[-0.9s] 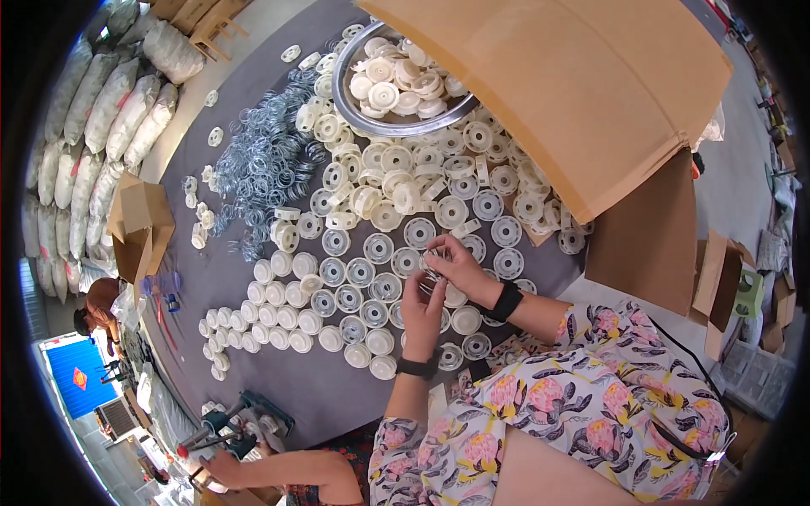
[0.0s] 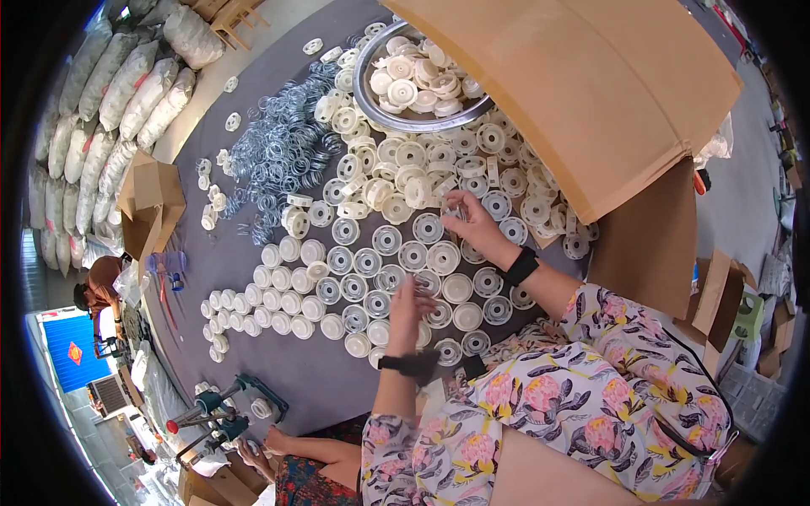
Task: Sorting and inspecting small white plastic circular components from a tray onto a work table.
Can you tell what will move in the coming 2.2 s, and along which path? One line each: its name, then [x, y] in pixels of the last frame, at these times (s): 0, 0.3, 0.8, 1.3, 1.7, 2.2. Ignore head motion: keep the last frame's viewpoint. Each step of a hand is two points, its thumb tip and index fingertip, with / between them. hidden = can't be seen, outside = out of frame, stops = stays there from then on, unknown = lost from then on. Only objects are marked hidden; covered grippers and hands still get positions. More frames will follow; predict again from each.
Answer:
metal coil spring: [453, 210] [432, 230] [436, 256] [506, 239] [471, 251] [477, 252]
metal coil spring: [419, 286] [405, 259] [421, 265] [422, 228] stops
left hand: [412, 275]/[423, 284] [419, 259]/[395, 253] [408, 261]/[418, 261] [432, 233]/[416, 218] [412, 214]/[402, 203] [315, 187]/[302, 182]
right hand: [441, 221]/[444, 202] [424, 239]/[431, 220] [439, 258]/[431, 246] [492, 247]/[494, 230] [471, 268]/[467, 240] [513, 267]/[513, 250]

